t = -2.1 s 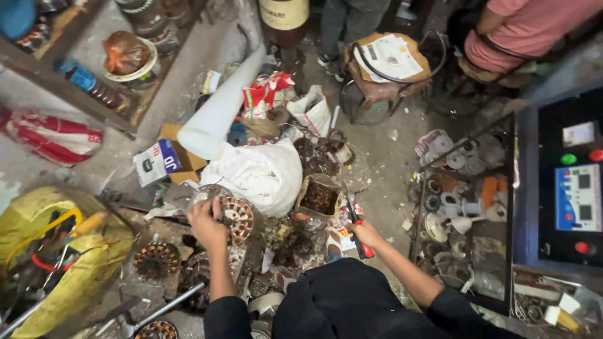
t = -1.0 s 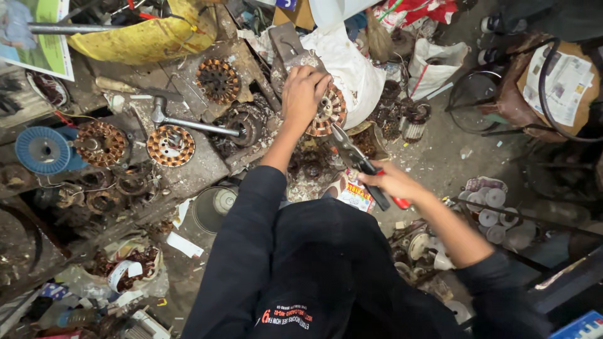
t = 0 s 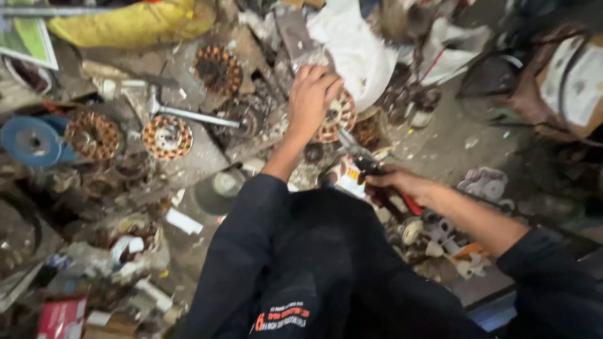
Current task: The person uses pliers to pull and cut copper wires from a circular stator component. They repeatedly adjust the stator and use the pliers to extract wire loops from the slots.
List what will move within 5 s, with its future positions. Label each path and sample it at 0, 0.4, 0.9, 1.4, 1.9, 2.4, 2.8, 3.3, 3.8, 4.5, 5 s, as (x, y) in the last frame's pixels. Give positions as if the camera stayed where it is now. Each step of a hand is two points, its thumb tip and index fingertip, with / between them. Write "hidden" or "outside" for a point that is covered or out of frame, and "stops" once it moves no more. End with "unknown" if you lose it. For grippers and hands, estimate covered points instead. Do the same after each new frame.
red and black handled pliers: (369, 167) (359, 167) (377, 163) (374, 160) (368, 156) (368, 150) (385, 180) (355, 181) (346, 177) (332, 164) (342, 168)
round stator with dull copper coils: (332, 117) (331, 116) (335, 115) (335, 113) (335, 110) (336, 106) (335, 105) (332, 107) (333, 107) (329, 99) (327, 99)
left hand: (338, 85)/(334, 80) (340, 83)/(334, 80) (342, 83)/(339, 80) (344, 80)/(340, 76) (345, 77)/(340, 74) (350, 69)/(343, 68) (342, 69)/(336, 66) (338, 72)/(332, 68) (338, 73)/(333, 70) (326, 68)/(330, 62) (334, 64)/(328, 60)
right hand: (368, 181)/(364, 184) (352, 182)/(356, 175) (369, 177)/(378, 181) (370, 174)/(377, 179) (362, 175)/(370, 165) (361, 164)/(372, 155) (374, 190)/(368, 179) (350, 193)/(337, 190) (338, 187)/(330, 184) (319, 171)/(332, 162) (330, 184)/(336, 170)

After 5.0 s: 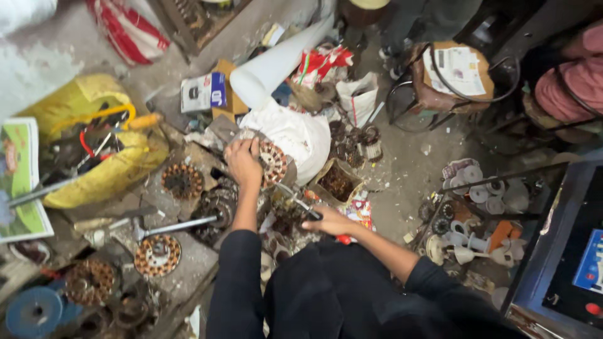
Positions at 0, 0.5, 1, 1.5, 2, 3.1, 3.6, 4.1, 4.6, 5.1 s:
red and black handled pliers: (306, 209) (366, 213) (372, 196) (327, 199) (331, 187) (332, 193) (324, 186) (328, 183) (323, 181) (369, 212)
round stator with dull copper coils: (265, 163) (267, 163) (270, 163) (273, 165) (275, 166) (278, 163) (278, 163) (281, 163) (278, 161) (275, 158)
left hand: (256, 137)/(252, 138) (259, 136)/(256, 137) (255, 138)/(252, 140) (265, 137)/(262, 138) (264, 138)/(261, 139) (268, 137)/(266, 139) (269, 136)/(267, 139) (271, 136)/(269, 138) (268, 134)/(264, 137) (269, 133)/(269, 136)
right hand: (302, 226)/(304, 215) (366, 193)/(361, 196) (365, 187)/(356, 195) (326, 211)/(326, 201) (330, 194)/(337, 204) (331, 207)/(334, 208) (329, 201)/(332, 188) (328, 197)/(336, 188) (324, 197)/(335, 191) (349, 211)/(356, 217)

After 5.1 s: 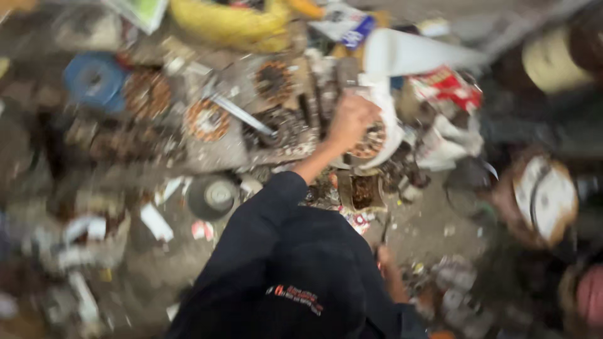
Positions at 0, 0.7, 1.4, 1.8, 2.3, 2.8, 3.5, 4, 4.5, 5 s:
red and black handled pliers: (383, 240) (363, 257) (345, 274) (326, 282) (326, 275) (339, 273) (356, 273) (361, 282) (362, 281) (367, 275)
round stator with dull copper coils: (364, 135) (287, 150) (235, 65) stops
round stator with bright copper coils: (208, 120) (208, 120) (208, 120) (206, 118) (210, 119) (321, 123) (371, 131) (378, 133) (371, 129) (365, 136)
left hand: (382, 112)/(379, 113) (294, 145)/(294, 137) (224, 107)/(212, 106) (206, 110)/(204, 105) (205, 83)/(211, 91) (322, 112)/(319, 124) (392, 126)/(378, 131) (389, 121)/(370, 132) (390, 122)/(372, 132) (382, 107)/(368, 125)
right hand: (369, 224)/(368, 233) (360, 236)/(357, 246) (338, 265)/(332, 272) (319, 282)/(311, 287) (321, 264)/(313, 267) (329, 263)/(321, 267) (346, 267)/(338, 270) (352, 266)/(345, 268) (352, 268)/(346, 271) (354, 264)/(347, 262)

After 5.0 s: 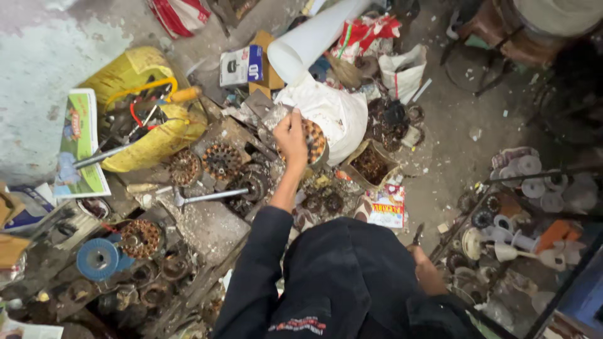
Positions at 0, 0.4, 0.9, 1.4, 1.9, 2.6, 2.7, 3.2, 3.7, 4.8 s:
red and black handled pliers: (416, 239) (419, 240) (419, 236) (418, 237) (418, 237) (421, 245) (423, 238) (375, 192) (375, 172) (357, 177)
left hand: (297, 110)/(300, 131) (310, 118)/(313, 128) (314, 122)/(314, 128) (314, 123)/(313, 132) (317, 128)/(310, 141) (314, 129)/(310, 138) (313, 129)/(310, 134) (309, 120)/(307, 118) (313, 120)/(309, 118) (315, 124)/(310, 122)
right hand: (398, 239)/(392, 242) (400, 238)/(392, 243) (399, 238)/(391, 246) (399, 239)/(391, 245) (396, 246)/(391, 249) (404, 235)/(398, 239) (410, 227)/(403, 229) (377, 212)/(375, 202) (374, 175)/(377, 186) (360, 191)/(364, 181)

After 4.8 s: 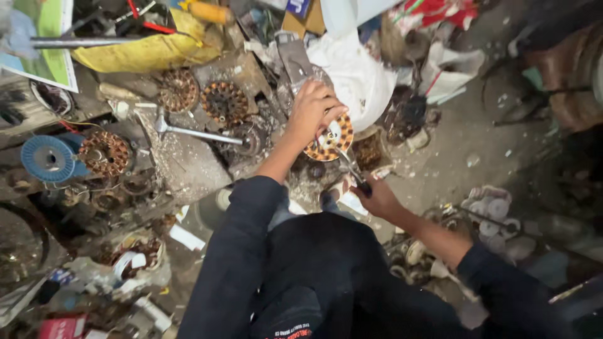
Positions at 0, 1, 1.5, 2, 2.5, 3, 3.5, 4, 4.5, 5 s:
red and black handled pliers: (356, 174) (355, 191) (356, 192) (349, 189) (376, 189) (357, 194) (360, 187) (348, 179) (350, 179) (385, 193)
left hand: (344, 111)/(340, 106) (342, 108)/(339, 105) (343, 110)/(339, 106) (345, 114)/(341, 109) (346, 106)/(342, 102) (344, 106)/(339, 104) (347, 106)/(344, 104) (344, 102)/(344, 99) (345, 100)/(339, 95) (341, 98)/(337, 94)
right hand: (353, 190)/(361, 181) (349, 206)/(353, 205) (350, 205)/(347, 206) (337, 203)/(339, 200) (360, 200)/(363, 192) (351, 206)/(350, 206) (356, 199)/(355, 198) (339, 193)/(345, 184) (336, 196)/(339, 191) (381, 189)/(371, 189)

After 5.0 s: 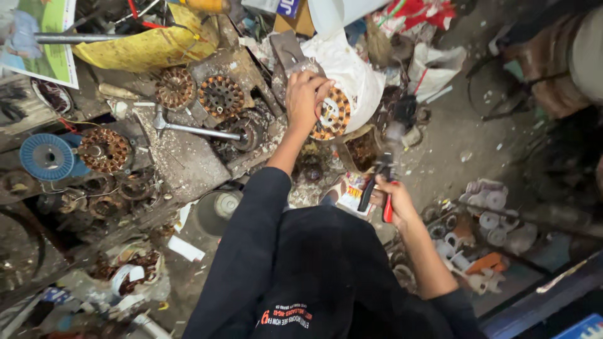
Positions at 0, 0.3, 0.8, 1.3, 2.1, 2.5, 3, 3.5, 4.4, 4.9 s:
red and black handled pliers: (381, 177) (355, 182) (345, 179) (348, 178) (367, 180) (343, 183) (338, 178) (353, 179) (354, 172) (349, 168)
right hand: (377, 173)/(367, 174) (353, 197)/(346, 195) (337, 192)/(333, 191) (340, 190)/(334, 185) (356, 193)/(351, 181) (338, 198)/(325, 192) (320, 183)/(323, 183) (341, 193)/(339, 188) (347, 182)/(343, 177) (341, 177)/(347, 173)

